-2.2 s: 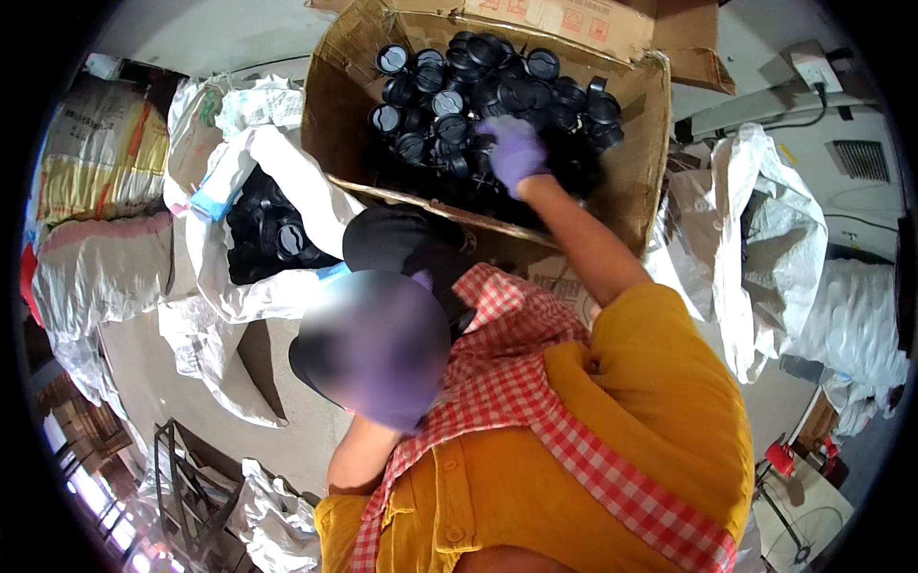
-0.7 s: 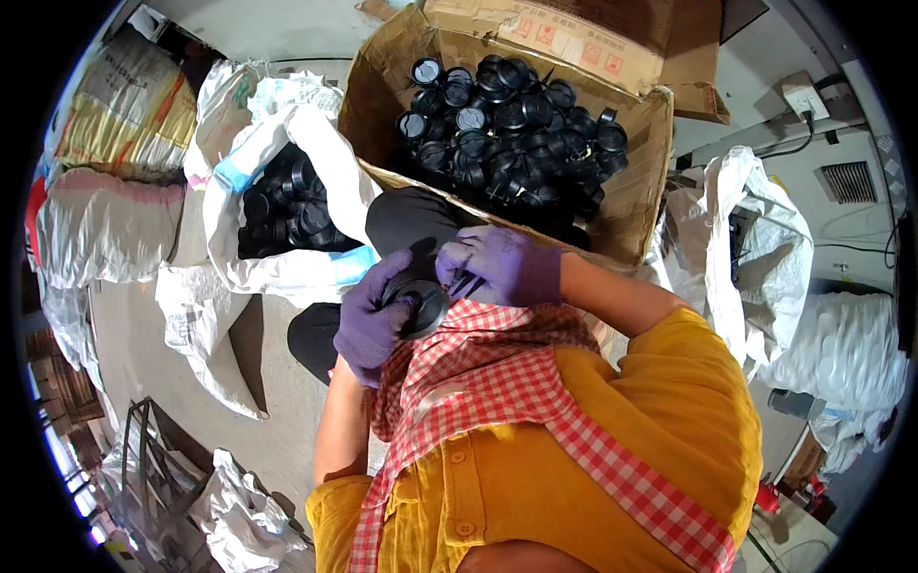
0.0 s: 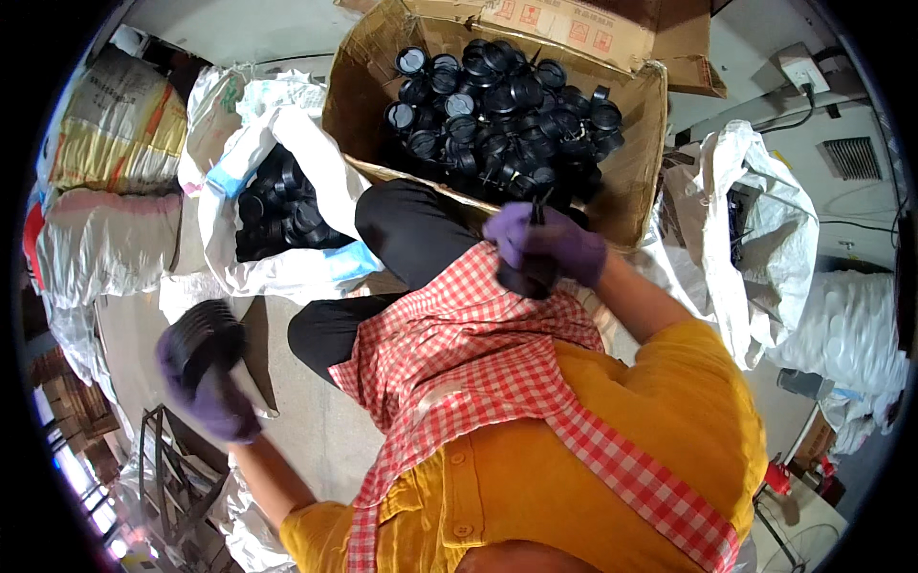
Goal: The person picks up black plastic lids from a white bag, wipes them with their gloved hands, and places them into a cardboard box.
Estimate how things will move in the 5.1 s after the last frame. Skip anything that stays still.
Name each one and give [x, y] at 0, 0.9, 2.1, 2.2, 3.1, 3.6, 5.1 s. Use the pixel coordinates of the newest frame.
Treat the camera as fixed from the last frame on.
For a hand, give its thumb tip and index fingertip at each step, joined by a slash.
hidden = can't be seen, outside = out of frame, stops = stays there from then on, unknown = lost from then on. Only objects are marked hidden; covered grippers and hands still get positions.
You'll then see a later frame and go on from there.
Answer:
black plastic lid: [526, 272] [454, 261] hidden hidden hidden hidden hidden
black plastic lid: hidden hidden [427, 214] [410, 235] [268, 355] hidden hidden
black plastic lid: hidden hidden [382, 153] [387, 137] [545, 276] [419, 245] hidden
left hand: [235, 340]/[222, 302] [439, 272]/[448, 223] [425, 230]/[402, 189] [404, 241]/[391, 202] [289, 362]/[287, 331] [418, 256]/[403, 211] [377, 223]/[355, 192]
right hand: [499, 247]/[494, 257] [430, 193]/[417, 183] [460, 236]/[445, 228] [462, 238]/[447, 227] [513, 299]/[511, 304] [402, 184]/[389, 166] [488, 193]/[486, 179]

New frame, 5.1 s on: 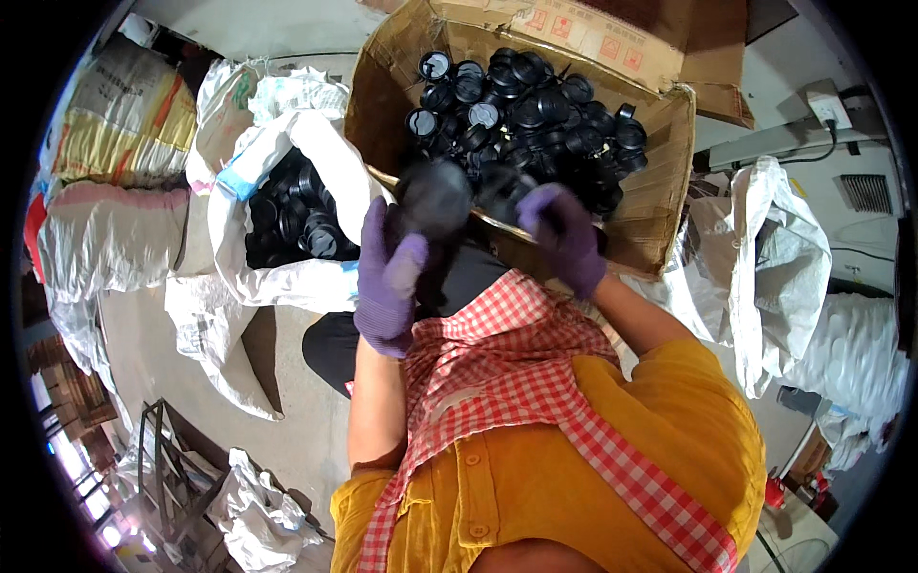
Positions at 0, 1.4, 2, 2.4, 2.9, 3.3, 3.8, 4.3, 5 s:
black plastic lid: [433, 201] [287, 335] hidden hidden hidden hidden hidden hidden hidden
black plastic lid: [503, 195] [515, 313] [473, 288] hidden hidden hidden hidden hidden hidden
black plastic lid: hidden hidden hidden hidden hidden [465, 182] [417, 349] [415, 398] [449, 390]
black plastic lid: hidden hidden hidden hidden hidden hidden hidden [516, 402] [535, 383]
thin black plastic sprue: hidden hidden hidden hidden hidden [517, 147] [473, 327] [469, 365] [549, 313]
left hand: [415, 245]/[388, 206] [300, 357]/[299, 307] [468, 321]/[482, 272] [324, 281]/[282, 250] [383, 306]/[369, 280] [399, 261]/[373, 223] [406, 357]/[399, 303] [406, 400]/[389, 352] [448, 409]/[425, 323]
right hand: [527, 218]/[525, 204] [514, 284]/[519, 288] [471, 179]/[464, 170] [465, 142]/[468, 137] [461, 171]/[453, 160] [488, 159]/[493, 153] [462, 341]/[445, 318] [467, 409]/[457, 383] [502, 354]/[482, 341]

